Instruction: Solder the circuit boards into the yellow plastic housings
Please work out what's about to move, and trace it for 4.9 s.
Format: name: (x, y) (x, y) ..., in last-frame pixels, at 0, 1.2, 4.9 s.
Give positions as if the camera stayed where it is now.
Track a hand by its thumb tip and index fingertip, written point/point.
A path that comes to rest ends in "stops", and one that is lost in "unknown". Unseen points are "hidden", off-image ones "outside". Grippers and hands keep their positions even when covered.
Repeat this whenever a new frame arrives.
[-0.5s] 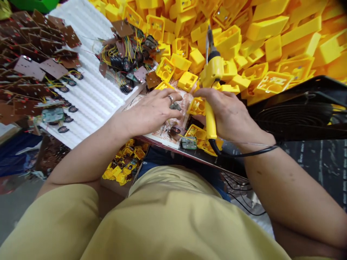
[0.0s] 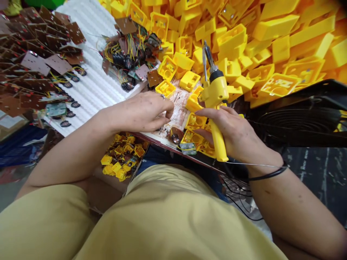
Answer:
yellow soldering gun: (215, 95) (266, 151) hidden
left hand: (164, 119)/(165, 120) (182, 119)/(182, 119) (183, 123)/(180, 127)
right hand: (199, 126)/(195, 115) (268, 160)/(298, 140) unknown

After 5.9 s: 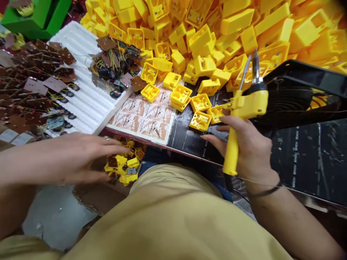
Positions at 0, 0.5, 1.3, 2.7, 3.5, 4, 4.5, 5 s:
yellow soldering gun: (247, 106) (222, 110) (236, 118) (228, 119) (223, 109) (229, 113) (235, 119) (186, 115)
yellow plastic housing: (200, 121) (200, 131) (208, 139) (206, 139) (206, 137) (209, 136) stops
yellow plastic housing: (181, 97) (183, 119) (176, 134) stops
wired circuit board: hidden hidden hidden (103, 33) (141, 123) hidden hidden hidden
left hand: (128, 152)/(137, 125) (188, 124)/(192, 112) (174, 135)/(183, 106) (105, 41)/(97, 31) (145, 122)/(146, 116) (155, 122)/(155, 125) (164, 128)/(164, 129) (162, 129)/(163, 133)
right hand: (204, 134)/(218, 120) (199, 135)/(199, 122) (205, 147)/(216, 128) (194, 142)/(199, 132) (192, 135)/(190, 126) unknown

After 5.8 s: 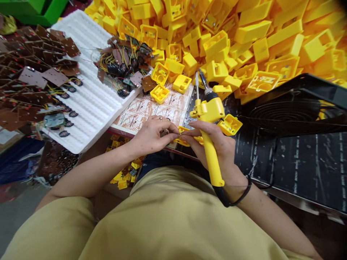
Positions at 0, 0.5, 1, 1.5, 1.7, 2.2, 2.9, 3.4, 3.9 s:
yellow soldering gun: (209, 112) (222, 138) (235, 166) (219, 163) (245, 160) (242, 152) (227, 155) (242, 152) (223, 154)

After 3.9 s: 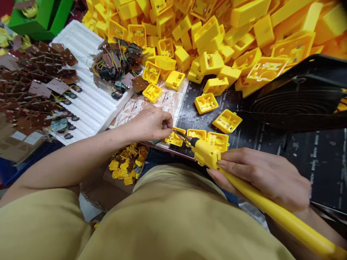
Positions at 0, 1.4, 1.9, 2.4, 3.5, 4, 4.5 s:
yellow soldering gun: (208, 155) (218, 155) (250, 140) (284, 125) (267, 135) (259, 128) (248, 158)
wired circuit board: hidden hidden hidden outside (135, 50) stops
left hand: (166, 130)/(167, 132) (165, 132)/(167, 134) (161, 94)/(164, 94) (167, 42)/(160, 38) (206, 142)/(204, 140) (179, 129)/(180, 130) (179, 127)/(180, 128)
right hand: (210, 167)/(221, 170) (227, 168)/(232, 171) unknown

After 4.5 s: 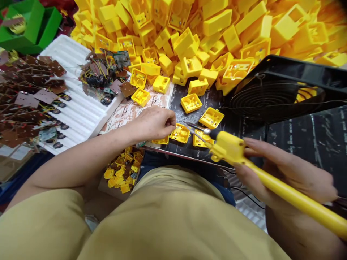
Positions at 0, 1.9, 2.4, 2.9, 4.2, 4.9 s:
yellow soldering gun: (229, 149) (217, 159) hidden hidden (202, 115) (199, 122)
yellow plastic housing: (202, 139) (202, 139) (202, 139) (202, 139) (187, 137) (182, 133)
yellow plastic housing: (140, 97) (140, 97) (140, 97) (140, 97) (142, 84) hidden
left hand: (168, 127)/(170, 129) (169, 132)/(167, 137) (168, 132)/(168, 136) (169, 126)/(171, 125) (144, 87)/(142, 75) (146, 91)/(135, 94)
right hand: (241, 162)/(247, 142) (222, 171)/(232, 172) unknown

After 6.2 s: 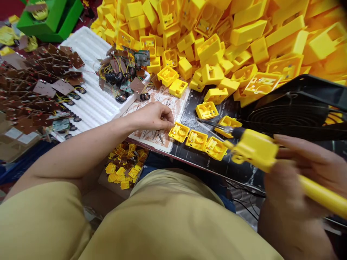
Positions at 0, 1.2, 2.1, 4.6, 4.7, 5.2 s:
yellow soldering gun: (256, 150) (225, 151) (223, 157) (293, 118) (288, 109) (265, 78)
wired circuit board: hidden hidden hidden (196, 101) (206, 113) (221, 108)
left hand: (171, 126)/(170, 127) (170, 124)/(171, 125) (168, 127)/(169, 130) (187, 59)/(196, 64) (198, 69)/(208, 75) (168, 101)/(172, 97)
right hand: (248, 156)/(281, 137) (226, 167)/(230, 170) (229, 172)/(237, 171) (243, 143)/(249, 135) (223, 141)/(241, 129) (215, 114)/(231, 101)

